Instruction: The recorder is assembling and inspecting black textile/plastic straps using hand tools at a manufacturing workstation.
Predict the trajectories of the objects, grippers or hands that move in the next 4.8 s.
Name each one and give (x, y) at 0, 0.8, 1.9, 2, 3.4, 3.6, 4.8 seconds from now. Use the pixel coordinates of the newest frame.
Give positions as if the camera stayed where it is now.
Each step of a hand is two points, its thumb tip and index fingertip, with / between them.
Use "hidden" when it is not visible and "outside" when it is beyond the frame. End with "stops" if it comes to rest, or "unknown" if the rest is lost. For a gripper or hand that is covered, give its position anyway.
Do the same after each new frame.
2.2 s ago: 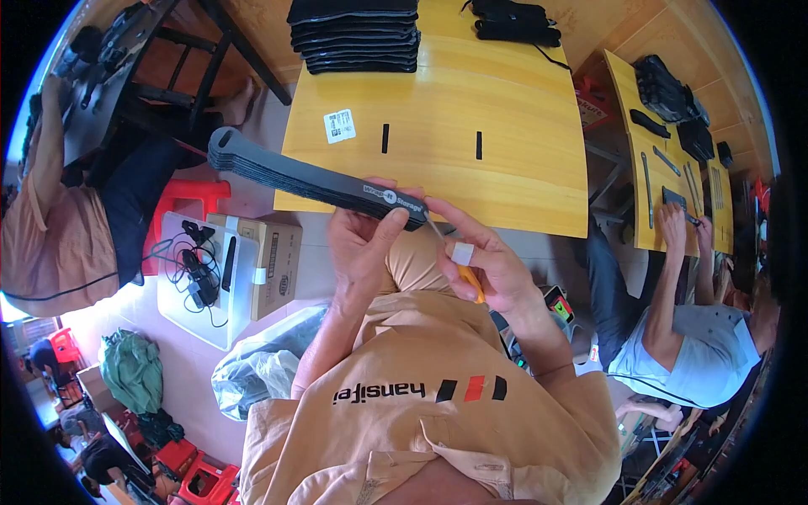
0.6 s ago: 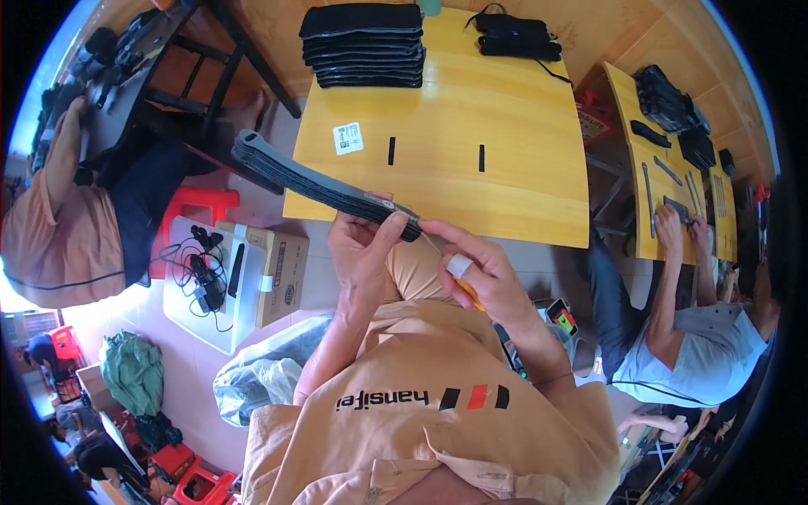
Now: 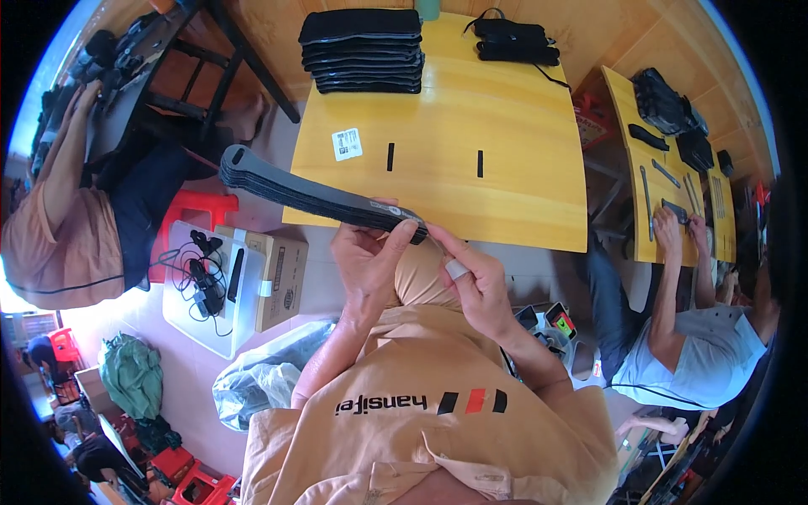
bundle of black straps: (323, 199) (316, 202) (344, 185) (342, 184) (400, 187) (410, 195) (438, 206)
orange-handled awl: (452, 264) (438, 256) (440, 252) (439, 251) (460, 251) (456, 262) (465, 264)
left hand: (411, 225)/(390, 203) (410, 218)/(389, 195) (406, 219)/(397, 198) (407, 219)/(397, 198) (428, 249)/(430, 223) (432, 264)/(440, 235) (428, 261)/(445, 246)
right hand: (453, 258)/(434, 223) (444, 260)/(423, 212) (447, 253)/(423, 219) (448, 253)/(425, 218) (443, 259)/(441, 258) (445, 269)/(442, 270) (443, 265)/(444, 262)

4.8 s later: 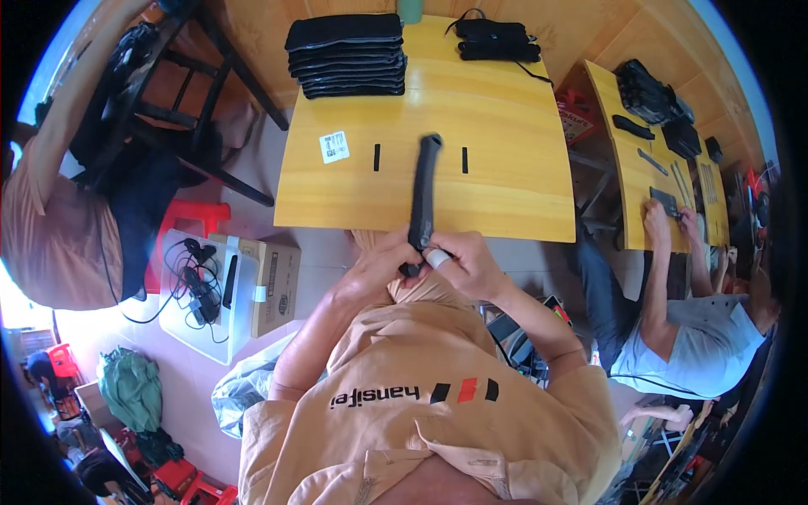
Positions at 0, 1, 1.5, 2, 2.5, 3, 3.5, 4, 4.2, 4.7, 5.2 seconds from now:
bundle of black straps: (423, 202) (314, 191) (333, 167) (326, 158) stops
orange-handled awl: (452, 256) (607, 170) (593, 182) (528, 197) (497, 176) (485, 145) (483, 142) (481, 144) (482, 145) (477, 144) (522, 186)
black strap with white logo: hidden (552, 122) (513, 137) (452, 205) (417, 171) (415, 144) stops
left hand: (416, 256)/(432, 240) (308, 226)/(321, 219) (329, 201)/(316, 194) (450, 223)/(451, 216) (376, 174)/(374, 182) (371, 138)/(365, 146) (370, 139)/(363, 144) (371, 140)/(364, 141) (370, 141)/(363, 141) (370, 142)/(361, 142) (325, 147)/(314, 151)
right hand: (431, 259)/(432, 256) (600, 130)/(593, 143) (579, 159)/(570, 153) (500, 205)/(490, 188) (477, 177)/(474, 174) (468, 147)/(466, 145) (465, 148)/(466, 145) (465, 151)/(465, 148) (465, 150)/(466, 147) (465, 148)/(465, 147) (505, 188)/(505, 185)

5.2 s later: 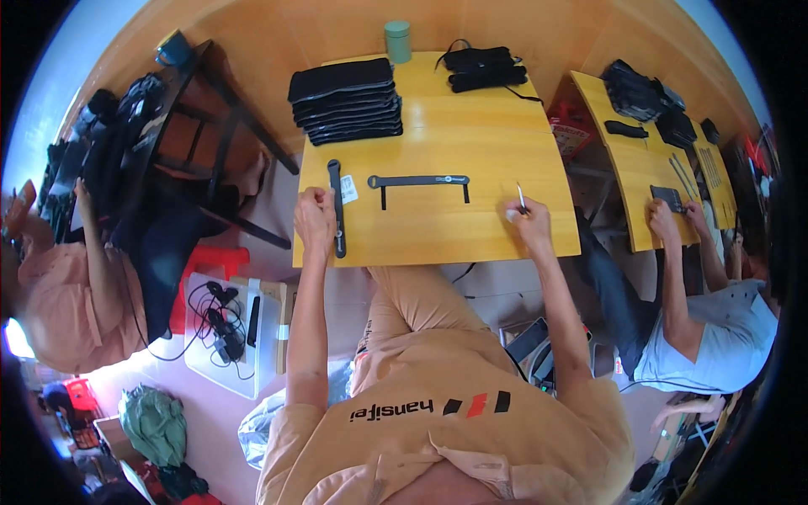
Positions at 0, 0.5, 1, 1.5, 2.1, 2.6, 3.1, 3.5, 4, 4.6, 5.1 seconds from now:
bundle of black straps: (337, 208) (345, 219) (361, 224) (329, 228) (312, 229) (302, 230) (297, 240) (308, 264) (318, 274) (329, 220) (334, 216)
orange-handled awl: (523, 208) (440, 259) (434, 255) (431, 276) (426, 280) (419, 279) (418, 283) (426, 284) (422, 271) (438, 265) (433, 263)
left hand: (333, 192)/(324, 197) (352, 224)/(357, 229) (390, 243)/(397, 237) (355, 235)/(366, 229) (360, 238)/(359, 230) (363, 239)/(355, 229) (371, 244)/(356, 231) (389, 249)/(371, 231) (397, 249)/(382, 232) (397, 254)/(392, 237) (401, 248)/(396, 231)
right hand: (507, 212)/(506, 209) (424, 269)/(420, 256) (410, 256)/(406, 244) (426, 283)/(404, 250) (427, 287)/(395, 249) (413, 278)/(391, 244) (410, 272)/(391, 246) (412, 265)/(395, 240) (419, 260)/(400, 230) (434, 265)/(407, 246) (436, 253)/(404, 230)

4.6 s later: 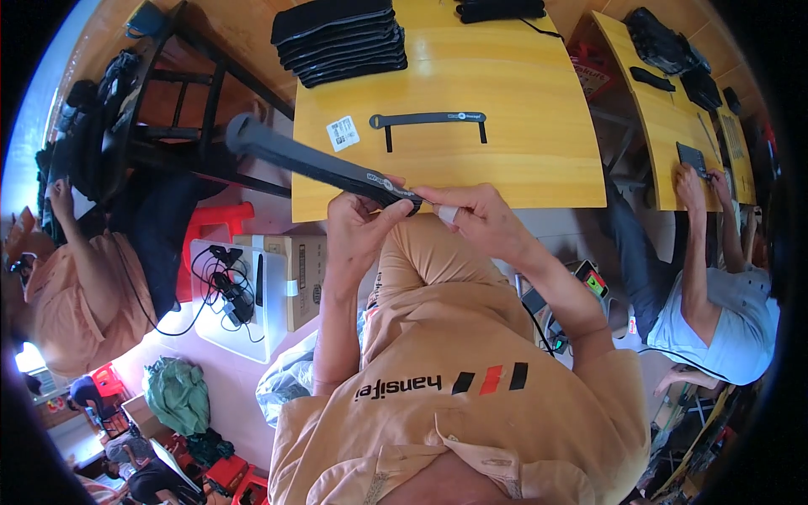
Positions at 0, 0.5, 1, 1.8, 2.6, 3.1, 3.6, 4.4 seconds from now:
bundle of black straps: (326, 168) (330, 163) (370, 160) (381, 163) (443, 203) (423, 179) (455, 198) (331, 166)
orange-handled awl: (454, 215) (450, 214) (473, 225) (492, 216) (489, 202) (479, 234) (509, 203) (635, 130)
black strap with white logo: hidden hidden hidden hidden (460, 234) (434, 184) (469, 203) (544, 118)
left hand: (407, 203)/(401, 183) (412, 195)/(405, 175) (423, 223)/(422, 191) (419, 222)/(426, 205) (428, 271)/(446, 258) (428, 226)/(445, 227) (447, 250)/(446, 261) (353, 195)/(343, 187)
right hand: (450, 214)/(418, 192) (452, 201)/(414, 175) (460, 226)/(427, 213) (465, 227)/(460, 211) (472, 220)/(477, 224) (448, 245)/(452, 219) (493, 178)/(490, 177) (608, 109)/(606, 99)

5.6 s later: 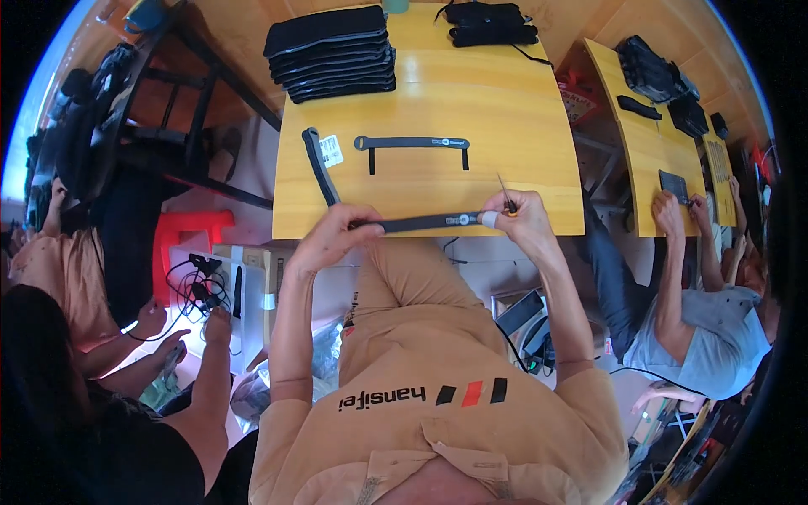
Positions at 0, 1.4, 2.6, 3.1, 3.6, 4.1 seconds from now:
orange-handled awl: (510, 206) (489, 151) (481, 147) stops
black strap with white logo: (427, 222) (412, 147) stops
left hand: (381, 230)/(381, 230) (360, 150)/(357, 150) (361, 148)/(357, 150) (361, 146)/(356, 151) (361, 148)/(353, 147) (433, 178)/(433, 147)
right hand: (484, 217)/(484, 212) (471, 154)/(473, 145) stops

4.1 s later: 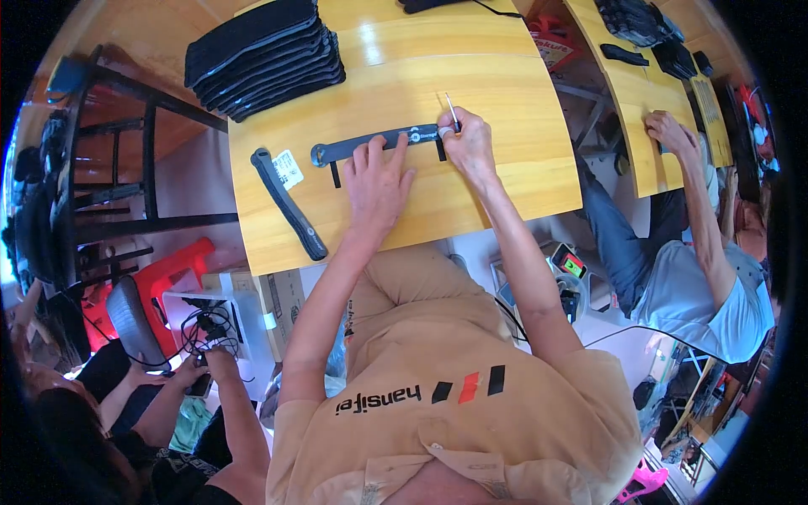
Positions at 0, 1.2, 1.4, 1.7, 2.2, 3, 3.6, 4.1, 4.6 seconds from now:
bundle of black straps: (287, 205) (287, 205) (287, 205) (287, 205) (287, 205) (271, 219) (323, 233) (294, 260) (283, 260)
orange-handled awl: (456, 124) (457, 139) (429, 146) (437, 148) (430, 149) (472, 193) (414, 265) (423, 294) (422, 303)
left hand: (409, 171)/(403, 137) (370, 157)/(365, 130) (395, 161)/(394, 137) (365, 162)/(363, 142) (370, 175)/(369, 148) (287, 224)/(285, 230) (353, 248)/(359, 231) (322, 263)/(343, 250) (322, 264)/(336, 249)
right hand: (449, 128)/(445, 126) (448, 139)/(440, 124) (431, 144)/(420, 131) (433, 146)/(425, 137) (434, 152)/(424, 133) (459, 189)/(451, 180) (381, 269)/(380, 249) (416, 293)/(385, 259) (410, 304)/(374, 276)

